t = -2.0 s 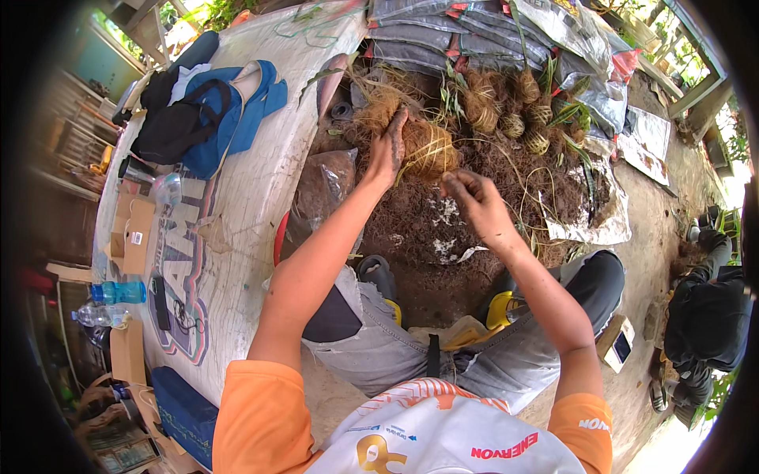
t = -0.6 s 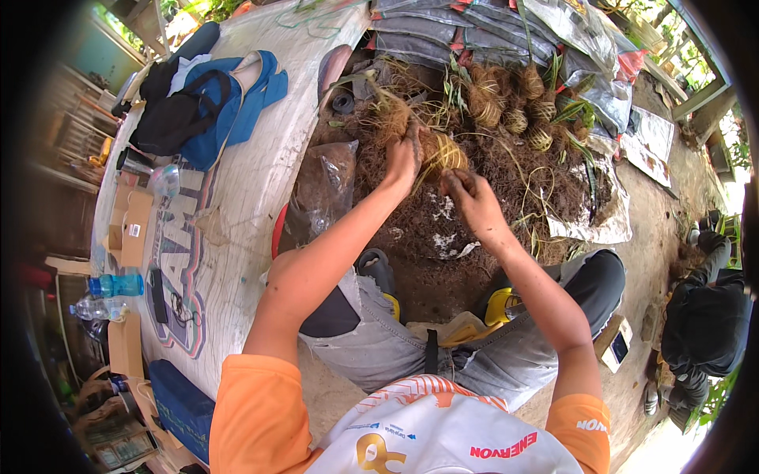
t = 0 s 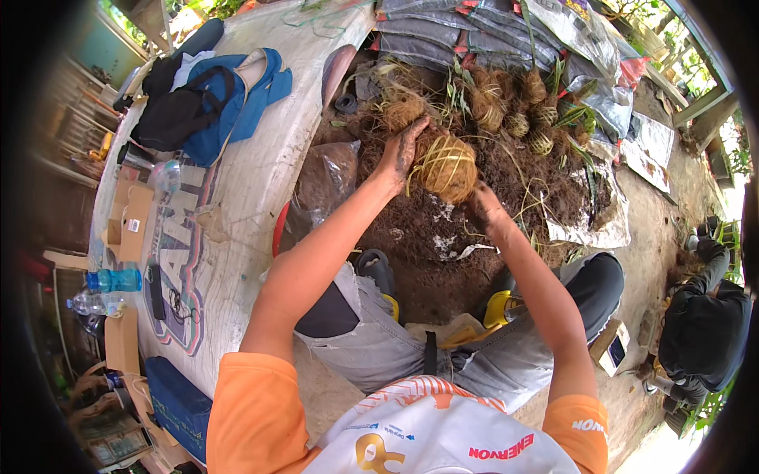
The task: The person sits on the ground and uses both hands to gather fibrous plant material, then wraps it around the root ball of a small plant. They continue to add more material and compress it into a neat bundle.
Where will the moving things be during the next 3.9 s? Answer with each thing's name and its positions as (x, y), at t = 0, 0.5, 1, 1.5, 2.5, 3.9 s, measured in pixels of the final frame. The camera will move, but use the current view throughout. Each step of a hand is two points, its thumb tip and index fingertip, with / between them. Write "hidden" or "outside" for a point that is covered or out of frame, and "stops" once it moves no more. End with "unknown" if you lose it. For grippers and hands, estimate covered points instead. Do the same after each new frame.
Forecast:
small plant with fiber-wrapped root ball: (445, 166) (432, 164) (448, 160) (464, 163) (449, 155) (446, 191)
yellow binding strip: (457, 172) (458, 159) (455, 166) (453, 174) (443, 170) (457, 194)
left hand: (426, 118)/(436, 125) (433, 123)/(433, 119) (442, 134)/(449, 146) (435, 121)/(446, 134) (414, 118)/(431, 145) (452, 146)/(456, 150)
right hand: (461, 176)/(453, 185) (481, 156)/(483, 173) (454, 171)/(445, 179) (440, 182)/(438, 203) (444, 179)/(432, 190) (490, 142)/(489, 166)

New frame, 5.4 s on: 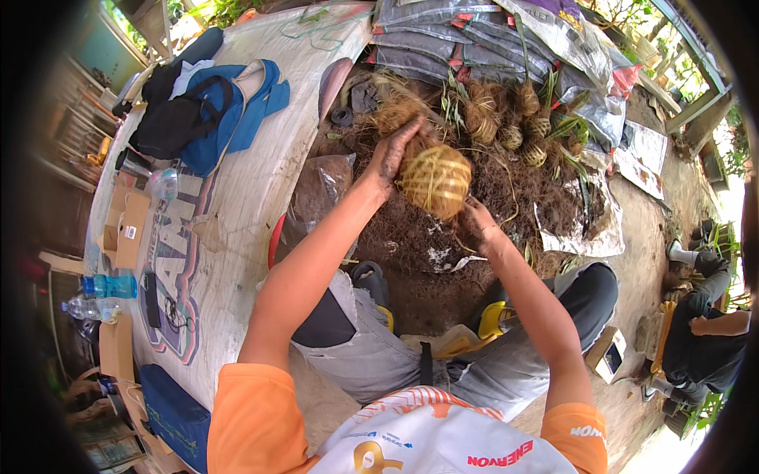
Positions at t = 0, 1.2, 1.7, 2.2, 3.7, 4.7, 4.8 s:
small plant with fiber-wrapped root ball: (434, 178) (429, 174) (406, 146) (433, 178) (449, 195) (439, 169) (441, 169)
yellow binding strip: (448, 193) (448, 180) (431, 179) (445, 190) (459, 188) (436, 188) (434, 188)
left hand: (416, 120)/(425, 130) (418, 122)/(422, 132) (376, 105)/(383, 114) (415, 116)/(421, 128) (439, 141)/(438, 141) (413, 130)/(415, 141) (408, 128)/(411, 139)
right hand: (454, 192)/(448, 195) (458, 184)/(454, 202) (441, 197)/(438, 218) (453, 197)/(442, 202) (472, 177)/(468, 184) (436, 198)/(430, 216) (433, 200)/(427, 219)

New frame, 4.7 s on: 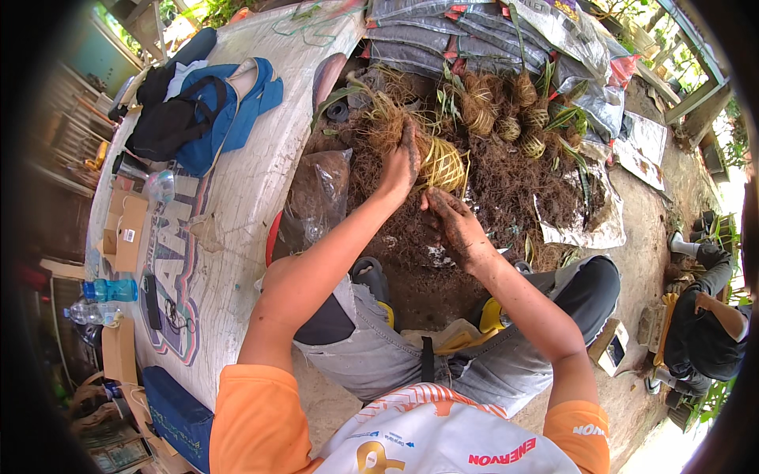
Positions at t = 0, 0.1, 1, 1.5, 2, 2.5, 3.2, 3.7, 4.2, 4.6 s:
small plant with fiber-wrapped root ball: (436, 162) (438, 163) (435, 168) (426, 194) (423, 167) (406, 143) (435, 203) (426, 159) (425, 160) (415, 144)
yellow binding strip: (433, 181) (431, 182) (458, 180) (440, 188) (442, 175) (432, 174) (444, 199) (441, 170) (436, 174) (427, 174)
left hand: (409, 123)/(411, 135) (404, 122)/(407, 133) (403, 110)/(416, 125) (438, 139)/(438, 138) (410, 111)/(416, 124) (370, 97)/(381, 109) (447, 149)/(444, 148) (399, 114)/(407, 128) (399, 117)/(405, 121) (364, 105)/(382, 120)
right hand: (433, 192)/(428, 210) (430, 193)/(425, 213) (445, 191)/(441, 193) (478, 155)/(478, 174) (455, 177)/(448, 196) (440, 185)/(438, 208) (466, 167)/(459, 177) (450, 179)/(443, 197) (451, 179)/(444, 201) (439, 190)/(435, 210)

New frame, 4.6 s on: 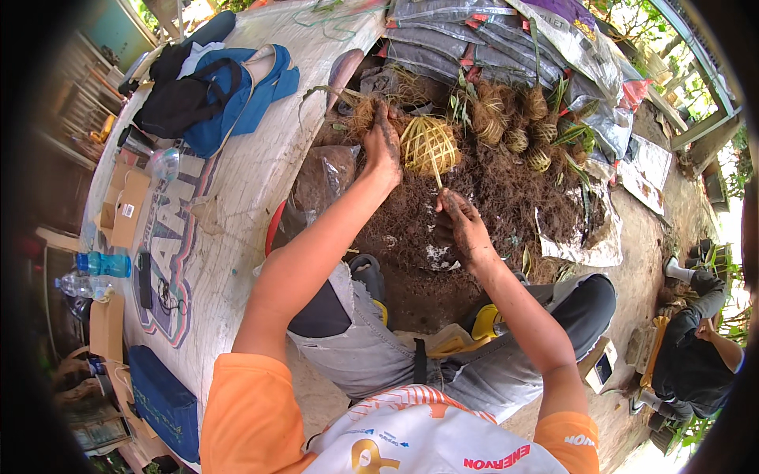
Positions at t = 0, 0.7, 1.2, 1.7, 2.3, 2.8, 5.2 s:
small plant with fiber-wrapped root ball: (427, 146) (453, 197) (454, 206) (468, 205) (468, 208) (506, 198) (563, 127)
left hand: (380, 102)/(396, 119) (457, 145)/(455, 139) (446, 172)/(453, 170) (459, 172)/(454, 168) (454, 169)/(458, 173) (457, 168)/(437, 143) (474, 179)/(478, 165)
right hand: (447, 193)/(441, 212) (473, 196)/(455, 193) (486, 182)/(454, 183) (499, 184)/(469, 183) (498, 185)/(470, 184) (531, 189)/(502, 184) (602, 299)/(597, 297)

